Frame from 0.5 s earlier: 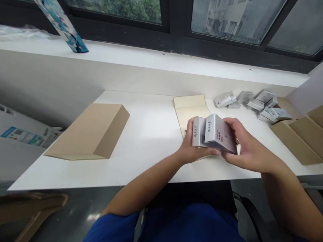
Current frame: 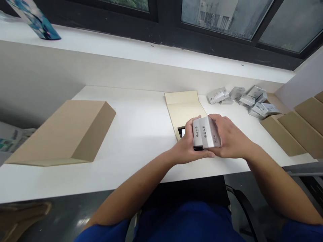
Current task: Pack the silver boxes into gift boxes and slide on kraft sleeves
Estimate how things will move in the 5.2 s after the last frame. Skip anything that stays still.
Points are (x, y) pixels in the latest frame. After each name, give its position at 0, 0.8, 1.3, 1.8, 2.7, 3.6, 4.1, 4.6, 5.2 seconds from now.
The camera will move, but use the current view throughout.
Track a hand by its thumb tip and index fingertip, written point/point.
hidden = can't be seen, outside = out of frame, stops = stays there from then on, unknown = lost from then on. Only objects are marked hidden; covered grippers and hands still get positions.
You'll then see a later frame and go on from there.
kraft gift box with hinged lid: (186, 121) (186, 121) (186, 121) (186, 121) (196, 145) (196, 132) (192, 141) (187, 137) (170, 132)
pair of silver tea boxes: (206, 132) (205, 135) (212, 137) (212, 139) (212, 143) (212, 143) hidden hidden hidden
left hand: (213, 157)/(200, 118) (193, 154)/(178, 140) (210, 151)/(200, 146) (210, 153)/(200, 149) (206, 160)/(196, 154) (153, 100)/(163, 102) (169, 110)/(177, 115) (195, 157)/(190, 126) (165, 146)/(172, 122)
right hand: (207, 147)/(205, 122) (210, 146)/(205, 131) (212, 149)/(201, 129) (205, 147)/(201, 133) (191, 104)/(195, 96) (226, 115)/(227, 112) (235, 168)/(219, 125) (206, 148)/(201, 132) (205, 153)/(198, 136)

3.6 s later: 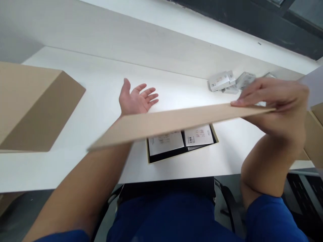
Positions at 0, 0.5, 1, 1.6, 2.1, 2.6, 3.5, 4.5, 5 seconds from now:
kraft gift box with hinged lid: (182, 133) (181, 137) (176, 132) (154, 123) (122, 114) (61, 96) hidden hidden hidden
left hand: (129, 76)/(150, 82) (152, 94)/(166, 102) (181, 159)/(180, 118) (144, 141)/(157, 110) unknown
right hand: (231, 113)/(233, 109) (228, 175)/(217, 121) (198, 144)/(195, 126) (196, 151)/(190, 130) (195, 151)/(191, 131) (221, 130)/(220, 119) (216, 123)/(223, 117) outside unknown

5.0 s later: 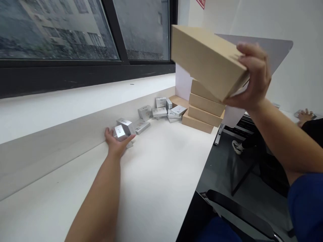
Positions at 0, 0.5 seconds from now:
kraft gift box with hinged lid: (209, 61) (138, 175)
right hand: (218, 95)/(230, 62) (180, 199)/(177, 186)

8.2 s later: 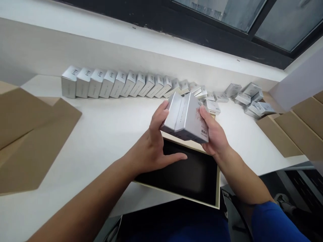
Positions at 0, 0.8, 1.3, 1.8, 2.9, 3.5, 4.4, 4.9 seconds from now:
pair of silver tea boxes: (185, 118) (160, 138) (180, 162) (187, 173) (198, 175) stops
pair of silver tea boxes: (179, 87) (179, 87) (179, 87) (179, 87) (179, 87) (186, 89) (200, 94) (209, 97)
left hand: (184, 155)/(170, 111) (168, 164)/(156, 114) (177, 194)/(182, 151) (178, 172)/(172, 142) (150, 116)/(145, 114) (188, 102)/(189, 88) (205, 101)/(200, 89) (218, 98)/(208, 83)
right hand: (199, 104)/(193, 107) (160, 171)/(167, 104) (186, 180)/(163, 148) (183, 193)/(176, 172) (207, 109)/(211, 101) (205, 110)/(206, 103) (203, 110)/(204, 102) (200, 107)/(219, 92)

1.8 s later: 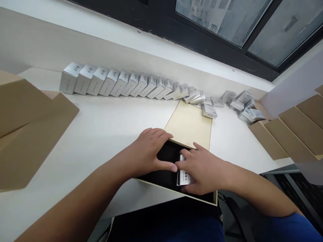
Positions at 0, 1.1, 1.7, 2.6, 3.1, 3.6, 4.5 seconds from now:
pair of silver tea boxes: (187, 171) (197, 173) stops
pair of silver tea boxes: (178, 91) (178, 91) (186, 93) (199, 98) (207, 101) (209, 106) (202, 113)
left hand: (178, 170)/(172, 142) (152, 115)/(147, 113) (188, 105)/(189, 92) (203, 105)/(199, 93) (216, 102)/(207, 88) unknown
right hand: (183, 191)/(176, 171) (205, 113)/(209, 105) (203, 113)/(204, 106) (201, 113)/(202, 106) (199, 110)/(217, 97) (206, 113)/(207, 100) (205, 115)/(199, 105)

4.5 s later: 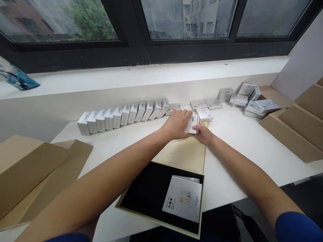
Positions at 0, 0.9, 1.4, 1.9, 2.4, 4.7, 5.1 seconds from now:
kraft gift box with hinged lid: (164, 188) (164, 188) (164, 188) (164, 188) (164, 188) (170, 197) (173, 188)
pair of silver tea boxes: (191, 124) (172, 160) (158, 188) (157, 194) (157, 193) outside outside
right hand: (191, 127)/(187, 117) (206, 109)/(186, 118) (204, 110)/(188, 119) (201, 110)/(188, 119) (186, 126)/(189, 119) unknown

